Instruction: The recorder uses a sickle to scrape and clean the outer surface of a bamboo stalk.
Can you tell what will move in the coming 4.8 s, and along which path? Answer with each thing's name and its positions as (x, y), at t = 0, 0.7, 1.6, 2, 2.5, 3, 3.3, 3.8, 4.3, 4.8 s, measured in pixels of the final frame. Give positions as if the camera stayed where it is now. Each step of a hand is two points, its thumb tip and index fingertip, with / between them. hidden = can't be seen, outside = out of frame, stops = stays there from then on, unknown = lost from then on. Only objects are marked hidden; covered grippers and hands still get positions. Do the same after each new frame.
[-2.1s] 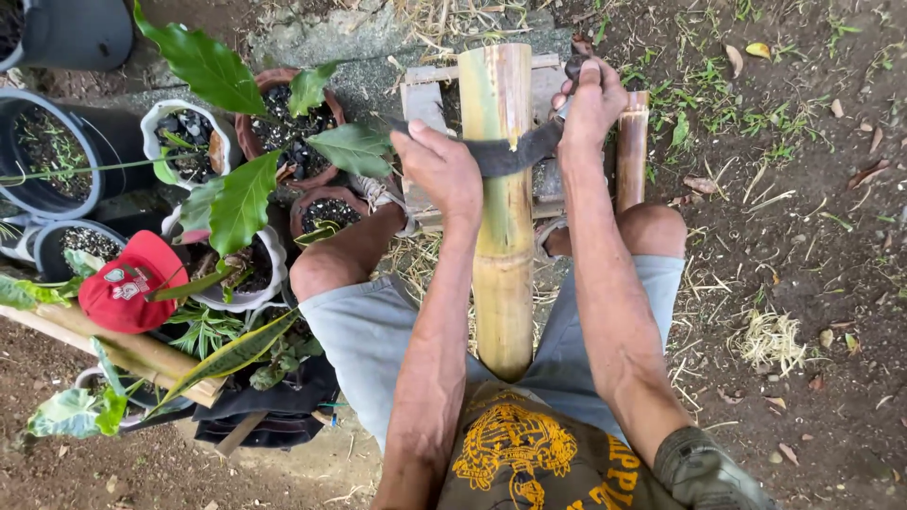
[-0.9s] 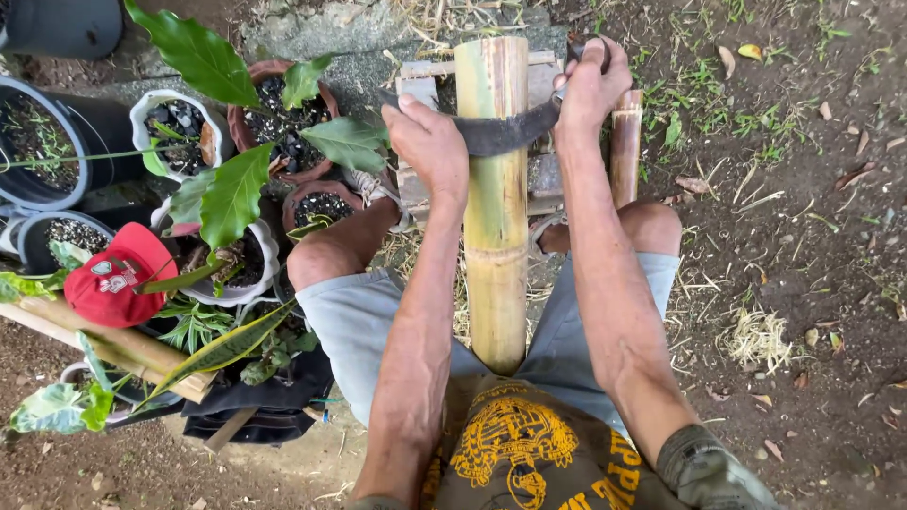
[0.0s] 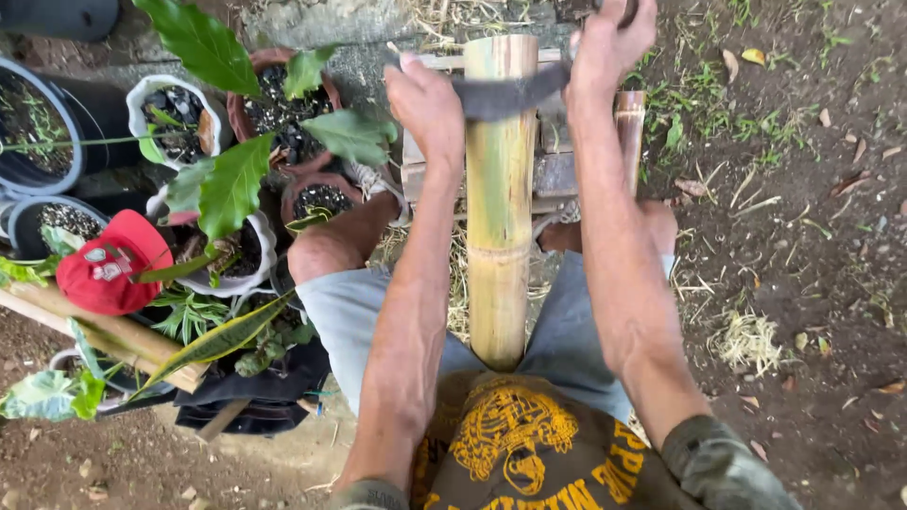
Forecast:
curved sickle: (519, 95) (520, 93) (546, 57) (528, 70) (511, 220) (515, 155) (520, 101) (520, 156) (521, 146) (528, 81)
thick pale bamboo stalk: (499, 227) (499, 227) (486, 256) (492, 252) (499, 271) stops
left hand: (408, 60)/(413, 73) (402, 54)/(415, 68) (515, 188)/(454, 120) (519, 180)/(472, 109) (404, 188)/(419, 193) (403, 127)/(428, 139) (403, 72)/(431, 88) (405, 118)/(428, 130) (404, 113)/(426, 124) (410, 45)/(436, 74)
right hand: (610, 2)/(606, 2) outside (663, 14)/(653, 21) outside/(635, 9) (595, 142)/(610, 124) (607, 72)/(620, 61) (616, 6)/(624, 1) (611, 82)/(625, 68) (610, 63)/(625, 49) outside

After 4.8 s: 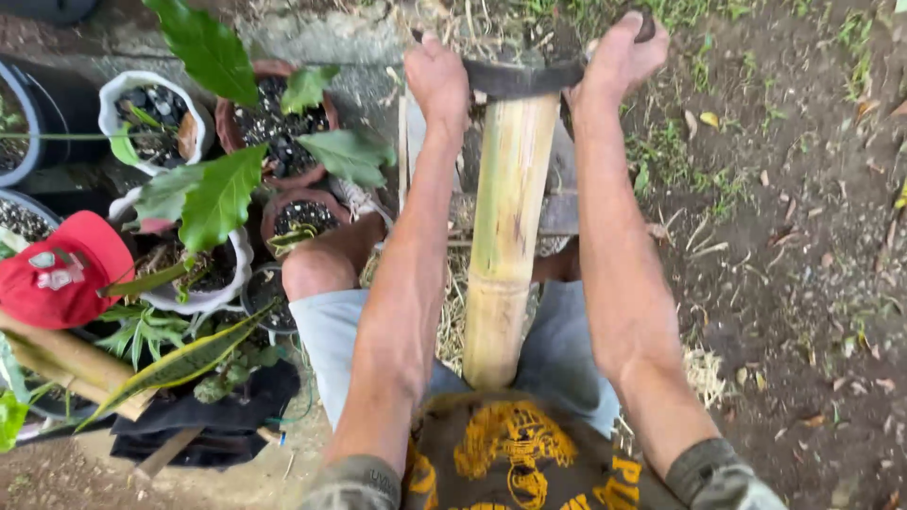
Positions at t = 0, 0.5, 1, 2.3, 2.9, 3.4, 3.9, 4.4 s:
curved sickle: (533, 82) (517, 190) (523, 103) (527, 197) (534, 168) (531, 153) (535, 85) (528, 151)
left hand: (427, 32)/(447, 65) (413, 143)/(431, 160) (416, 53)/(432, 76) (435, 154)/(451, 171) (441, 120)/(454, 139) (433, 113)/(459, 132) (439, 31)/(455, 54) (430, 109)/(455, 126)
right hand: (632, 17)/(633, 13) (598, 138)/(608, 127) (611, 41)/(616, 37) (595, 150)/(595, 152) (593, 120)/(598, 123) (586, 107)/(595, 103) (591, 44)/(597, 47) (586, 102)/(596, 99)

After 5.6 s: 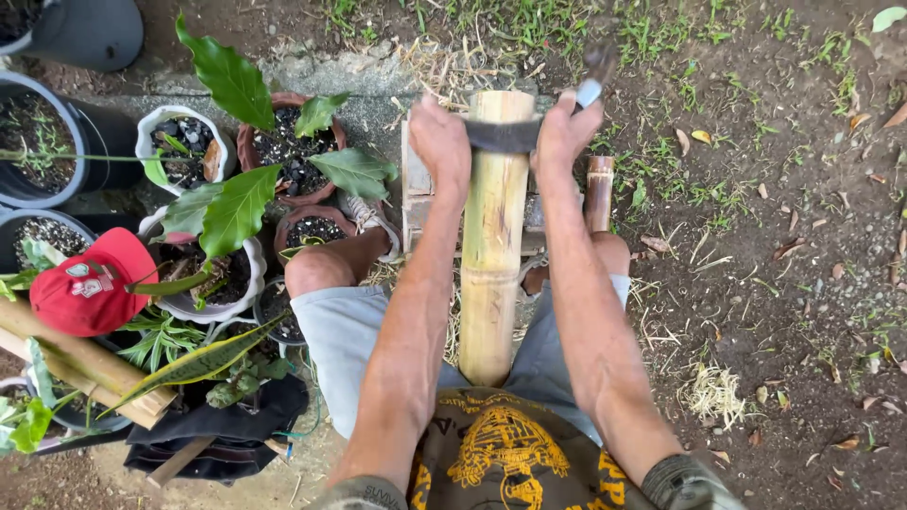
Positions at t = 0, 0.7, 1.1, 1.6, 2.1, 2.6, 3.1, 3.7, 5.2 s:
curved sickle: (519, 137) (518, 187) (528, 127) (525, 174) (526, 178) (524, 94) (515, 209) (527, 111) (516, 212)
left hand: (428, 99)/(448, 114) (428, 149)/(442, 171) (432, 87)/(453, 110) (440, 132)/(459, 148) (439, 131)/(456, 157) (436, 59)/(446, 74) (430, 170)/(439, 189) (443, 61)/(452, 82) (426, 178)/(437, 198)
right hand: (564, 100)/(573, 95) (563, 140)/(565, 142) (573, 82)/(575, 88) (570, 134)/(570, 138) (567, 138)/(566, 143) (569, 55)/(568, 60) (554, 167)/(553, 172) (569, 71)/(573, 79) (559, 168)/(561, 172)

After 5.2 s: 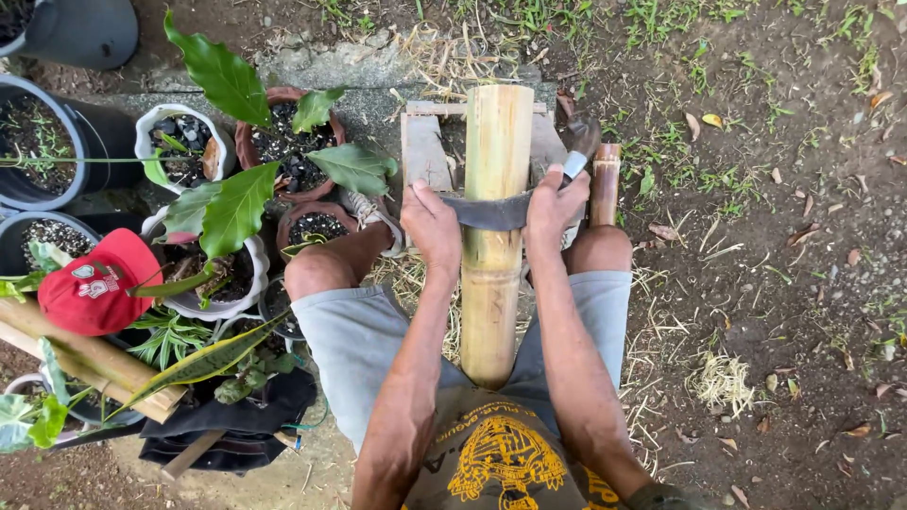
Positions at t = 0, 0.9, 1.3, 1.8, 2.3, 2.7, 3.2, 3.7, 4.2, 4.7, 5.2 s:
curved sickle: (510, 213) (522, 78) (515, 171) (520, 103) (514, 178) (542, 102) (528, 179) (519, 171) (544, 118) (556, 127) (549, 180)
thick pale bamboo stalk: (492, 255) (492, 255) (492, 255) (492, 255) (492, 255) (492, 255) (504, 254) (505, 254) (487, 275) (460, 264) (468, 299)
left hand: (417, 182)/(430, 201) (428, 44)/(443, 71) (427, 147)/(438, 163) (433, 63)/(437, 81) (435, 167)/(447, 184) (500, 132)/(448, 95) (533, 314)/(463, 272) (535, 303)/(464, 267) (520, 322)/(453, 285) (511, 304)/(437, 284) (499, 286)/(445, 281)
right hand: (554, 167)/(557, 171) (569, 47)/(568, 59) (551, 120)/(548, 127) (560, 50)/(554, 65) (545, 117)/(540, 126) (597, 61)/(594, 67) (578, 137)/(577, 146) (567, 131)/(573, 136) (608, 93)/(591, 90) (583, 109)/(587, 108) (587, 164)/(588, 163)

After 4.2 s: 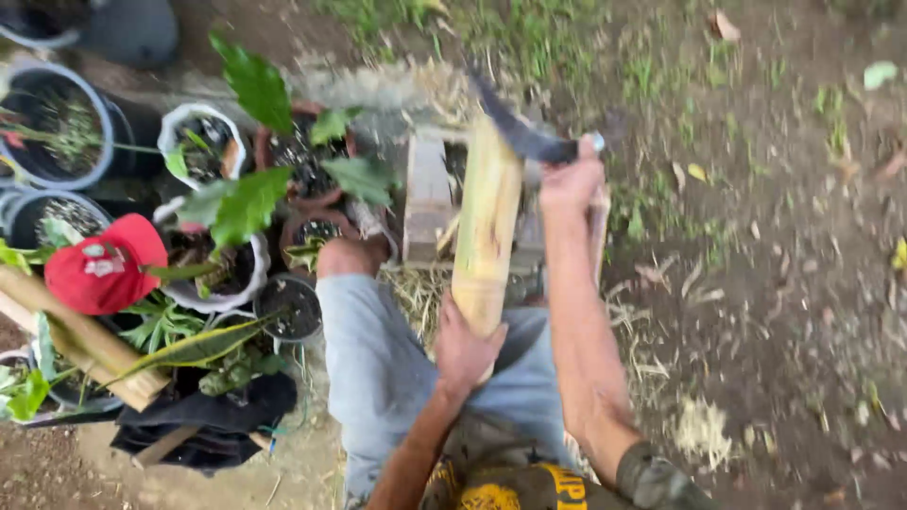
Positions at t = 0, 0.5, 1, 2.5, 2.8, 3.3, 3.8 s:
curved sickle: (536, 144) (547, 152) (537, 201) (524, 230) (521, 218) (527, 213) (530, 215)
thick pale bamboo stalk: (483, 255) (469, 243) (465, 268) (461, 384) (461, 391) (463, 407) (463, 420)
left hand: (505, 326)/(444, 287) (496, 310)/(429, 287) (486, 294)/(436, 285) (492, 286)/(444, 279) (492, 286)/(446, 285) (494, 288)/(445, 278) (503, 282)/(448, 275)
right hand: (592, 127)/(578, 124) (570, 137)/(574, 138) (572, 189)/(573, 189) (543, 238)/(543, 223) (531, 238)/(543, 227) (534, 231)/(545, 210) (539, 232)/(551, 212)

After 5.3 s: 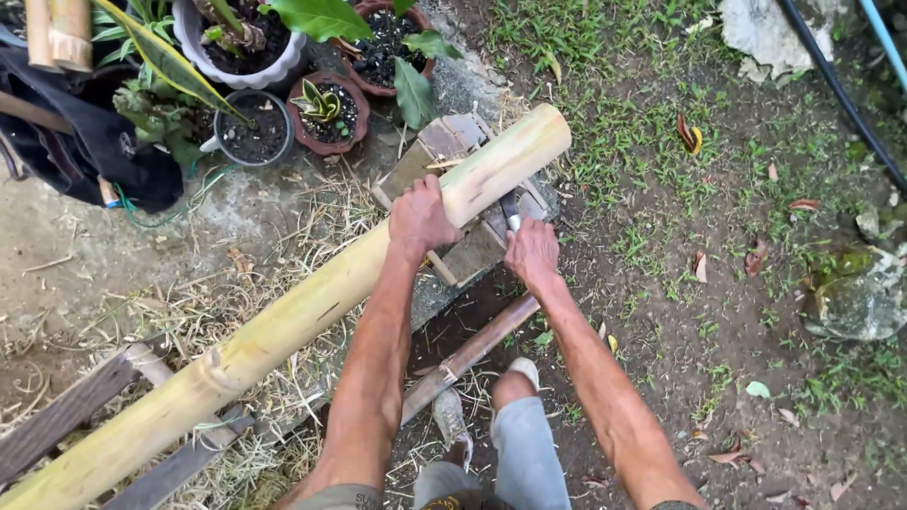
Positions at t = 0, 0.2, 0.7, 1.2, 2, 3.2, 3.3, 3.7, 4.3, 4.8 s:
curved sickle: (510, 213) (508, 214) (507, 221) (519, 238) (521, 232) (525, 224) (525, 227) (488, 240) stops
thick pale bamboo stalk: (305, 312) (308, 308) (300, 308) (295, 309) (307, 312) (311, 300) (312, 298) (282, 303) (203, 295) (243, 333)
left hand: (454, 232)/(429, 190) (452, 231)/(425, 189) (440, 247)/(400, 200) (317, 322)/(270, 307) (329, 317)/(282, 301) (328, 314)/(281, 299) (330, 314)/(282, 299) (339, 291)/(293, 277) (329, 322)/(312, 305) (162, 429)/(185, 429)
right hand: (510, 233)/(524, 219) (509, 234)/(524, 228) (507, 236)/(524, 228) (524, 270)/(539, 263) (534, 257)/(549, 259) (538, 249)/(555, 251) (535, 253)/(561, 252) (483, 276)/(505, 258) (350, 184)/(368, 199) (407, 208)/(426, 216)

